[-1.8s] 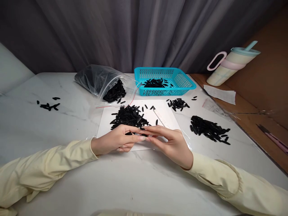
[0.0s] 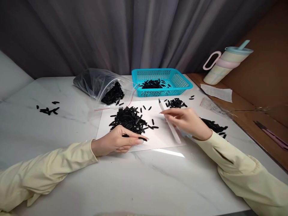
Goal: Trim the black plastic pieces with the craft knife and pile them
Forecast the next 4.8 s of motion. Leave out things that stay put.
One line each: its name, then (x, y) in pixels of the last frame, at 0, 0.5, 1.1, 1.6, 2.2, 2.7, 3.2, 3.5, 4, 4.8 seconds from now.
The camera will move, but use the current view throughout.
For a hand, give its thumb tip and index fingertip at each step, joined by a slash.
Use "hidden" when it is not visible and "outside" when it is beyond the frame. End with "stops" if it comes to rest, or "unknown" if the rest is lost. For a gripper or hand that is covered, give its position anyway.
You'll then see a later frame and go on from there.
craft knife with white wrapped handle: (170, 124) (177, 106) (201, 122) (201, 135) (203, 134) (204, 142) (204, 145) (204, 147) (204, 148) (169, 175)
small black plastic piece: (143, 139) (143, 139) (143, 142) (143, 142) (143, 144) (144, 146) (144, 146) (144, 146) (143, 146) (142, 144)
handful of black plastic pieces: (126, 136) (125, 136) (127, 140) (127, 140) (126, 145) (129, 150) stops
left hand: (143, 142)/(148, 140) (142, 142)/(148, 141) (142, 145)/(147, 143) (142, 144)/(143, 148) (141, 146)/(142, 149) (140, 149)/(141, 151) (139, 148)/(138, 152) stops
right hand: (167, 115)/(161, 115) (164, 112)/(169, 121) (157, 137)/(160, 141) (152, 143)/(161, 149) (152, 144)/(164, 149) (152, 145)/(163, 154) (150, 145)/(159, 153) (149, 146)/(157, 154) (149, 146)/(156, 155) (152, 153)/(140, 148)

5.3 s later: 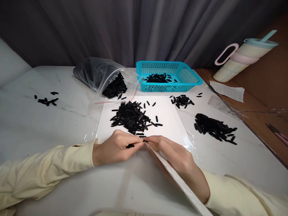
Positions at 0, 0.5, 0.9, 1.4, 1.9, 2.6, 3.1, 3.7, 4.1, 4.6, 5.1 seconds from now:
craft knife with white wrapped handle: (179, 181) (217, 133) (207, 130) (209, 131) (209, 125) (280, 199) (250, 211) (182, 150) (173, 146) stops
small black plastic piece: (145, 141) (148, 145) (149, 145) (149, 145) (149, 144) (159, 138) hidden hidden hidden hidden hidden
handful of black plastic pieces: (130, 146) hidden hidden hidden hidden (135, 141) (128, 132) (120, 123) (130, 112) hidden hidden
left hand: (143, 144)/(141, 152) (144, 147)/(149, 149) (143, 147)/(153, 147) (143, 147)/(154, 147) (142, 146)/(154, 145) (156, 141)/(164, 139) (220, 125)/(223, 128) (140, 107)/(137, 121) (142, 98)/(134, 106) (146, 96)/(140, 109) (145, 113)/(149, 114)
right hand: (156, 152)/(147, 150) (156, 140)/(163, 147) (157, 144)/(158, 147) (157, 144)/(157, 148) (160, 139)/(161, 143) (196, 163)/(190, 159) (210, 169)/(192, 159) (187, 131)/(175, 128) (131, 139)/(132, 143) (136, 132)/(142, 143) (135, 146)/(144, 153)

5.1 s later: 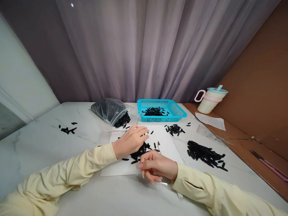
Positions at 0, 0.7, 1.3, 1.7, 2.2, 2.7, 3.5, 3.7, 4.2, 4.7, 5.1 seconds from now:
left hand: (145, 140)/(148, 141) (154, 155)/(160, 150) (141, 183)/(150, 175) (126, 178)/(139, 164) (160, 172)/(161, 151) (154, 146)/(153, 142) (156, 147)/(150, 149) (157, 149)/(151, 152) (159, 143)/(149, 149) (148, 122)/(143, 130) (150, 126)/(145, 134)
right hand: (138, 167)/(145, 175) (141, 192)/(149, 192) (142, 127)/(143, 130) (153, 128)/(151, 130) (177, 130)/(173, 135) (177, 133)/(176, 138) (176, 135)/(175, 140) (176, 136)/(175, 140) (175, 136)/(174, 140) (173, 136)/(171, 142) (172, 137)/(170, 144)

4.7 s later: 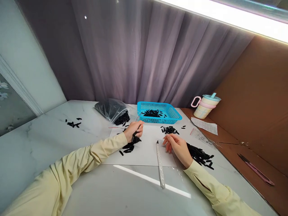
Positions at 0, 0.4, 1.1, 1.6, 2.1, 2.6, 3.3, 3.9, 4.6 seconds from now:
left hand: (145, 121)/(140, 127) (146, 124)/(141, 131) (146, 124)/(141, 130) (147, 128)/(139, 131) (146, 129)/(141, 132) (145, 129)/(141, 133) (144, 128)/(139, 133) (145, 128)/(141, 132) (142, 124)/(141, 130)
right hand: (166, 134)/(164, 140) (165, 135)/(163, 142) (163, 138)/(161, 144) (137, 146)/(141, 150) (140, 144)/(143, 150) (140, 145)/(143, 151) (141, 146)/(147, 154) (138, 145)/(146, 154) (140, 139)/(145, 150)

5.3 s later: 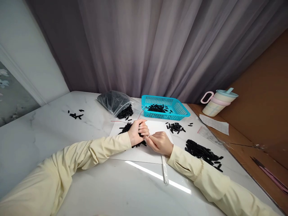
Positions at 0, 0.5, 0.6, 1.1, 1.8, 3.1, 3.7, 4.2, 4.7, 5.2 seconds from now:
left hand: (147, 121)/(139, 125) (147, 121)/(138, 126) (147, 121)/(138, 126) (145, 118)/(137, 122) (143, 141)/(135, 150) (141, 140)/(130, 153) (137, 146)/(139, 151) (137, 142)/(138, 151) stops
right hand: (146, 138)/(153, 146) (141, 136)/(147, 147) (141, 136)/(146, 147) (142, 133)/(144, 142) (141, 149)/(142, 161) (142, 142)/(146, 155) (145, 141)/(149, 153) (146, 142)/(148, 155) stops

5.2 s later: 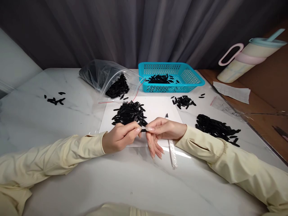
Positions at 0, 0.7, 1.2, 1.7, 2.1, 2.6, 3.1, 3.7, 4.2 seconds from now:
handful of black plastic pieces: hidden hidden hidden hidden hidden hidden (128, 138) (127, 131) (129, 126)
small black plastic piece: (144, 131) (144, 132) (145, 133) (146, 132) (146, 132) (146, 132) (144, 131) (144, 123) hidden
left hand: (137, 129)/(138, 137) (137, 130)/(138, 137) (137, 133)/(138, 140) (138, 133)/(140, 138) (138, 135)/(142, 137) (139, 136)/(144, 135) (140, 136)/(145, 132) (139, 128)/(142, 123) (142, 122)/(146, 126)
right hand: (148, 130)/(150, 144) (148, 133)/(152, 144) (151, 139)/(150, 146) (149, 134)/(148, 145) (149, 129)/(149, 144) (149, 131)/(150, 144) (150, 133)/(151, 140) (147, 129)/(150, 131) (136, 130)/(138, 134)

